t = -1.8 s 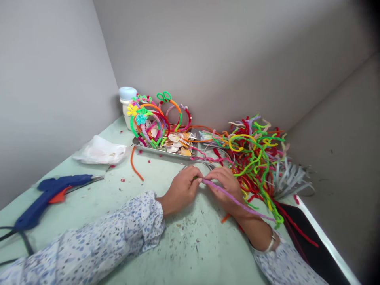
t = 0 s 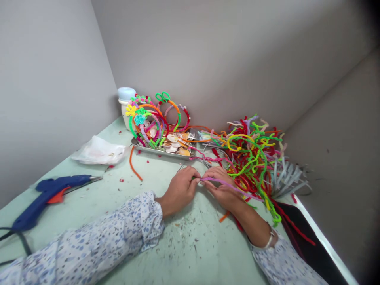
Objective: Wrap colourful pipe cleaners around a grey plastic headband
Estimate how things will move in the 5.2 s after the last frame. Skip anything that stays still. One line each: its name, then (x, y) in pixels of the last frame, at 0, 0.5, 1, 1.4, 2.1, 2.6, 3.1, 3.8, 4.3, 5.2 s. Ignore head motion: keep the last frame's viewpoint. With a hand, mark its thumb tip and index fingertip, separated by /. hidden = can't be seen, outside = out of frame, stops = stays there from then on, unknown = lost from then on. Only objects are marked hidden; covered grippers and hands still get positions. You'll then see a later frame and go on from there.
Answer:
purple pipe cleaner: (229, 185) (232, 174) (234, 171) (233, 174) (232, 171) (230, 171) (229, 169) (224, 166) (224, 165) (229, 155)

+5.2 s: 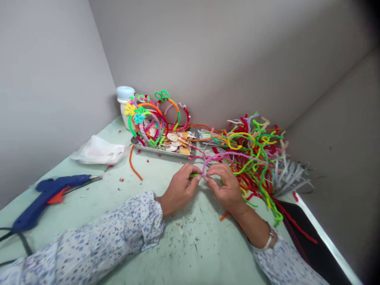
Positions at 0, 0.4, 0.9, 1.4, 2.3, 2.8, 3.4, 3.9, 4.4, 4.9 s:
purple pipe cleaner: (229, 154) (229, 153) (226, 155) (225, 161) (224, 158) (220, 160) stops

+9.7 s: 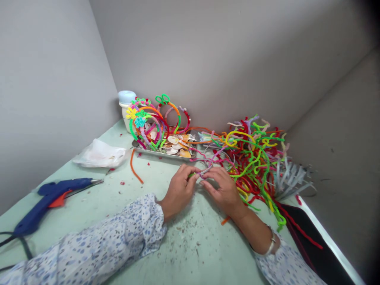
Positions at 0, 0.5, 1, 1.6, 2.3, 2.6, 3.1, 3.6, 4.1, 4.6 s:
purple pipe cleaner: (213, 160) (209, 182) (209, 182) (212, 184) (217, 167) (222, 158) (240, 174) (242, 189) (239, 188) (232, 182)
grey headband partly wrapped in green: (198, 174) (198, 174) (199, 172) (197, 167) (196, 165) (197, 168) (199, 175) stops
left hand: (197, 174)/(202, 172) (196, 173)/(200, 173) (196, 173)/(200, 174) (192, 169)/(195, 168) (190, 168)/(194, 168) (194, 169)/(196, 168) (200, 174)/(203, 175) (200, 174)/(205, 175) (199, 176)/(204, 176) (199, 177)/(204, 178)
right hand: (204, 181)/(202, 178) (201, 184)/(200, 176) (204, 185)/(201, 177) (208, 185)/(209, 178) (198, 189)/(192, 183) (202, 180)/(201, 169) (206, 179)/(202, 175) stops

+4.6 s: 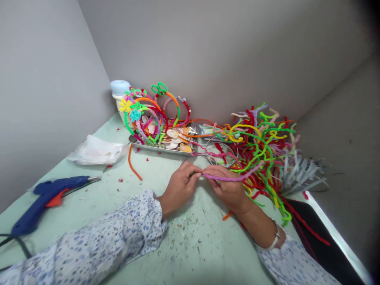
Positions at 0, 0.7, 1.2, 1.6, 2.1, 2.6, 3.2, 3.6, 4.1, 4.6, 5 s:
purple pipe cleaner: (235, 180) (234, 173) (229, 170) (226, 169) (220, 164) (216, 164) (214, 165) (215, 165) (214, 164) (213, 163) (213, 160)
right hand: (208, 177)/(202, 174) (208, 177)/(202, 175) (208, 176)/(204, 175) (208, 176)/(205, 175) (207, 175)/(207, 177) (207, 176)/(208, 182) (207, 176)/(208, 183) (207, 177)/(208, 183) (206, 177)/(207, 182) (208, 176)/(206, 175) (209, 177)/(204, 175)

